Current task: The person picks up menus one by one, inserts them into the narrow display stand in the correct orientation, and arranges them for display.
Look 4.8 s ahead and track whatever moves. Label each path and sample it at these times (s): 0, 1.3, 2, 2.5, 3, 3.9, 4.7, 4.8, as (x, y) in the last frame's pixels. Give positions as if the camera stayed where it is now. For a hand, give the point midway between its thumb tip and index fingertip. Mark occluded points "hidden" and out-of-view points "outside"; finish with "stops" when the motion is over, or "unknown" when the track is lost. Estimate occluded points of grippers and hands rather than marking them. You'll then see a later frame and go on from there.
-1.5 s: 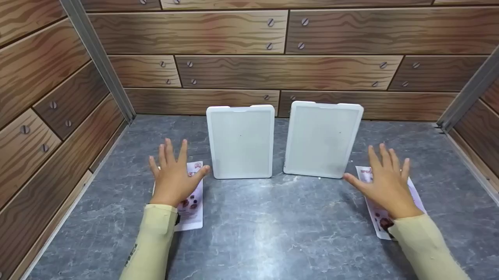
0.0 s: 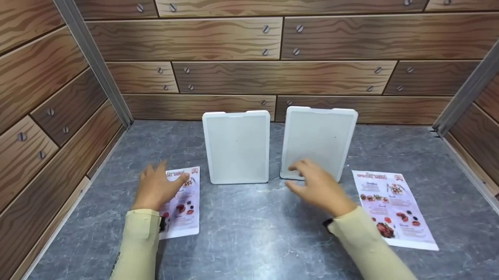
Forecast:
left hand: (185, 171) (174, 195) (176, 198) (177, 198) (175, 194) (169, 186) stops
right hand: (292, 179) (264, 205) (268, 204) (270, 204) (269, 205) (270, 205) (272, 201) (272, 201)

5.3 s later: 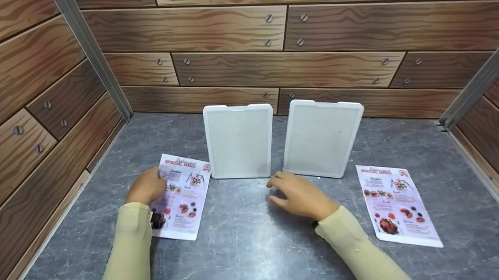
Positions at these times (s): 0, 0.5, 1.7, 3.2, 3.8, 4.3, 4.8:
printed special menu sheet: (180, 197) (178, 195) (185, 191) (210, 182) (223, 183) (237, 184) (243, 182)
left hand: (174, 181) (172, 177) (181, 173) (206, 164) (218, 165) (231, 165) (237, 164)
right hand: (275, 195) (277, 190) (279, 187) (281, 180) (278, 173) (277, 182) (276, 184)

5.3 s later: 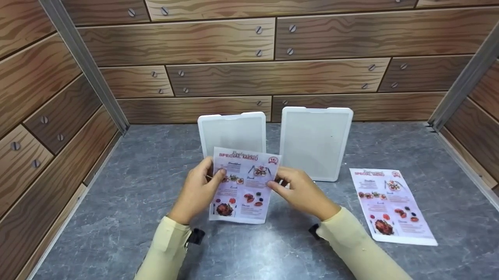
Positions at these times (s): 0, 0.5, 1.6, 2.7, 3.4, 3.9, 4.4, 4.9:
printed special menu sheet: (243, 186) (248, 178) (254, 175) (257, 177) (262, 173) (263, 174) (264, 171) (268, 175)
left hand: (234, 173) (234, 173) (238, 185) (240, 186) (252, 169) (247, 175) (247, 175) (250, 180)
right hand: (272, 186) (276, 179) (284, 171) (286, 169) (292, 163) stops

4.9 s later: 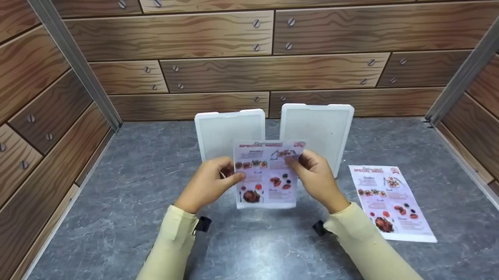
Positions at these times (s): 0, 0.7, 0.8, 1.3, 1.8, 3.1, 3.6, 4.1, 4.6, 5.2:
printed special menu sheet: (267, 174) (268, 164) (268, 163) (267, 163) (277, 157) (291, 145) (274, 167) (271, 168) (273, 166) (281, 154)
white display stand: (232, 146) (232, 146) (232, 146) (232, 146) (232, 146) (232, 146) (233, 147) (243, 148) (251, 149) (251, 149)
left hand: (249, 179) (252, 175) (254, 175) (250, 176) (250, 176) (213, 143) (216, 144) (225, 147) (232, 150) (263, 172)
right hand: (291, 160) (296, 158) (295, 158) (295, 160) (302, 153) (320, 142) (300, 155) (297, 157) (300, 155) (307, 148)

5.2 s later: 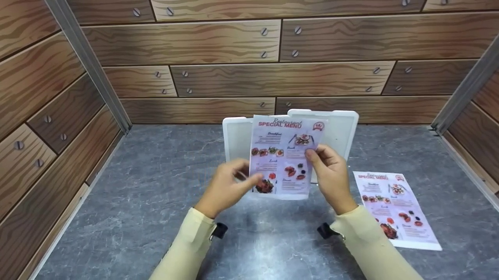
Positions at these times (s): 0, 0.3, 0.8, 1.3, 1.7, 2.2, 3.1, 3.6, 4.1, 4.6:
printed special menu sheet: (285, 158) (286, 158) (295, 154) (277, 165) (272, 157) (281, 136) (276, 78) (270, 67) (267, 73) (271, 74)
left hand: (268, 176) (269, 185) (266, 197) (264, 173) (258, 165) (268, 165) (252, 117) (249, 105) (247, 109) (242, 117)
right hand: (311, 153) (313, 152) (320, 149) (305, 156) (301, 159) (309, 135) (303, 87) (297, 76) (294, 80) (297, 86)

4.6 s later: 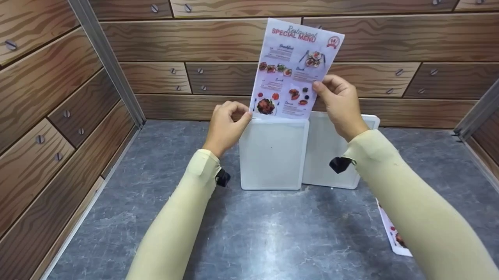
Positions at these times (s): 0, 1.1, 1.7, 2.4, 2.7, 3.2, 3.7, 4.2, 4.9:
printed special menu sheet: (290, 75) (290, 81) (279, 86) (276, 98) (274, 107) (275, 109) (273, 116) (274, 121) (277, 127)
left hand: (258, 117) (255, 111) (254, 104) (255, 108) (254, 116) (251, 106) (251, 112) (253, 118) (253, 108)
right hand: (317, 88) (317, 93) (312, 90) (309, 99) (307, 107) (309, 102) (306, 109) (307, 112) (311, 104)

